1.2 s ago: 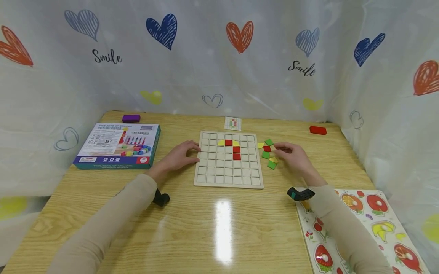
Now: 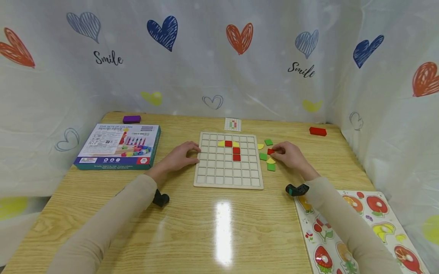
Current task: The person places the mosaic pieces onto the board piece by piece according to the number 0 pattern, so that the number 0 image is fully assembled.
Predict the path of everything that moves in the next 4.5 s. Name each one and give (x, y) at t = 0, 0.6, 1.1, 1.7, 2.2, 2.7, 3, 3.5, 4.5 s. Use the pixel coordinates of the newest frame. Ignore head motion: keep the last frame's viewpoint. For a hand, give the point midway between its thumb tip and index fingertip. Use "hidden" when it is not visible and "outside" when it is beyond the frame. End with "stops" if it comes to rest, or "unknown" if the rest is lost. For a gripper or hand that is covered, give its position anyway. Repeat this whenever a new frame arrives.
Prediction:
red square tile: (270, 151) (275, 152) (276, 152) (272, 151) (251, 163) (237, 165) stops
right hand: (271, 152) (275, 152) (275, 153) (271, 152) (251, 162) (238, 164) (237, 165) (236, 166) (261, 159)

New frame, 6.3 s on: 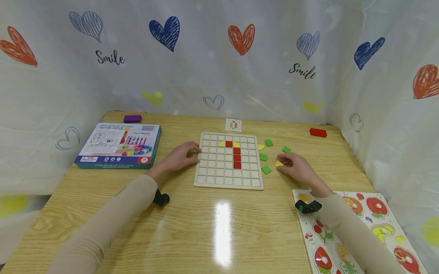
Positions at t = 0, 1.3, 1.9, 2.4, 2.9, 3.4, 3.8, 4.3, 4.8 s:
yellow quarter-circle tile: (279, 164) (245, 169) (238, 172) stops
right hand: (276, 163) (241, 171) (235, 173) (235, 173) (235, 173) (238, 171) (265, 159) (269, 167) (264, 169)

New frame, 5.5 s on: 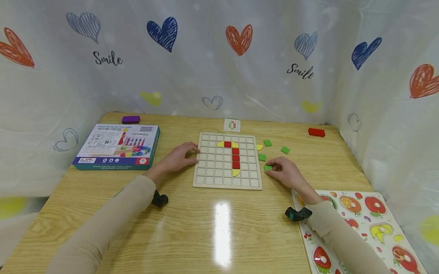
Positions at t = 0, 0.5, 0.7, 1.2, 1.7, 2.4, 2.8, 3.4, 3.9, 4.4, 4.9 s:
green square tile: (268, 168) (267, 168) (267, 168) (265, 166) (251, 166) (233, 170) (228, 172) stops
right hand: (265, 168) (265, 169) (265, 168) (263, 166) (250, 167) (231, 171) (227, 172) (226, 173) (226, 173) (226, 172) (252, 152)

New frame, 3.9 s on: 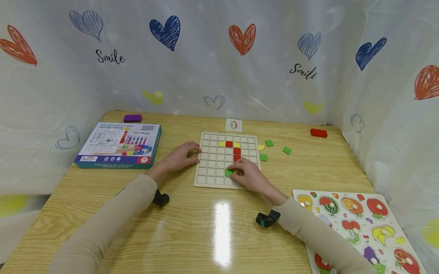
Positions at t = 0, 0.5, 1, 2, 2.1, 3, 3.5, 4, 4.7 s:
yellow quarter-circle tile: (261, 147) (261, 147) (261, 147) (263, 149) (265, 150) (274, 154) (275, 154) (255, 156) (220, 171)
right hand: (227, 173) (228, 172) (254, 153) (260, 149) (264, 150) (275, 155) (274, 154) (252, 157) (218, 172)

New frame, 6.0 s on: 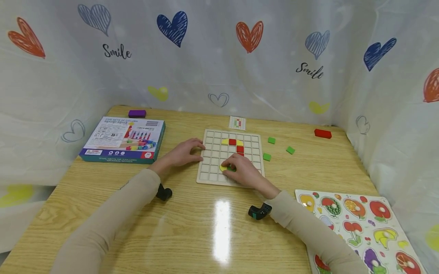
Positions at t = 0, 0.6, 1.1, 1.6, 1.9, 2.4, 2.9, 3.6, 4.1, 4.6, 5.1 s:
green square tile: (291, 150) (291, 150) (291, 150) (289, 149) (289, 149) (289, 150) (284, 149) (245, 147) (228, 148) (225, 148) (224, 148)
right hand: (220, 169) (240, 154) (292, 142) (287, 147) (287, 148) (288, 149) (283, 147) (242, 148) (227, 147) (223, 147) (222, 148)

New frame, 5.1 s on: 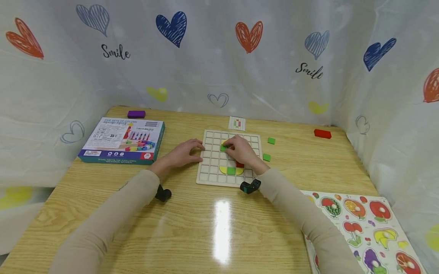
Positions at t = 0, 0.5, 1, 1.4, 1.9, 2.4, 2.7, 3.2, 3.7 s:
green square tile: (266, 158) (266, 158) (266, 158) (266, 158) (267, 157) (267, 157) (268, 156) (262, 153) (241, 151)
right hand: (222, 148) (228, 146) (259, 149) (269, 155) (265, 157) (265, 158) (266, 157) (260, 154) (241, 152)

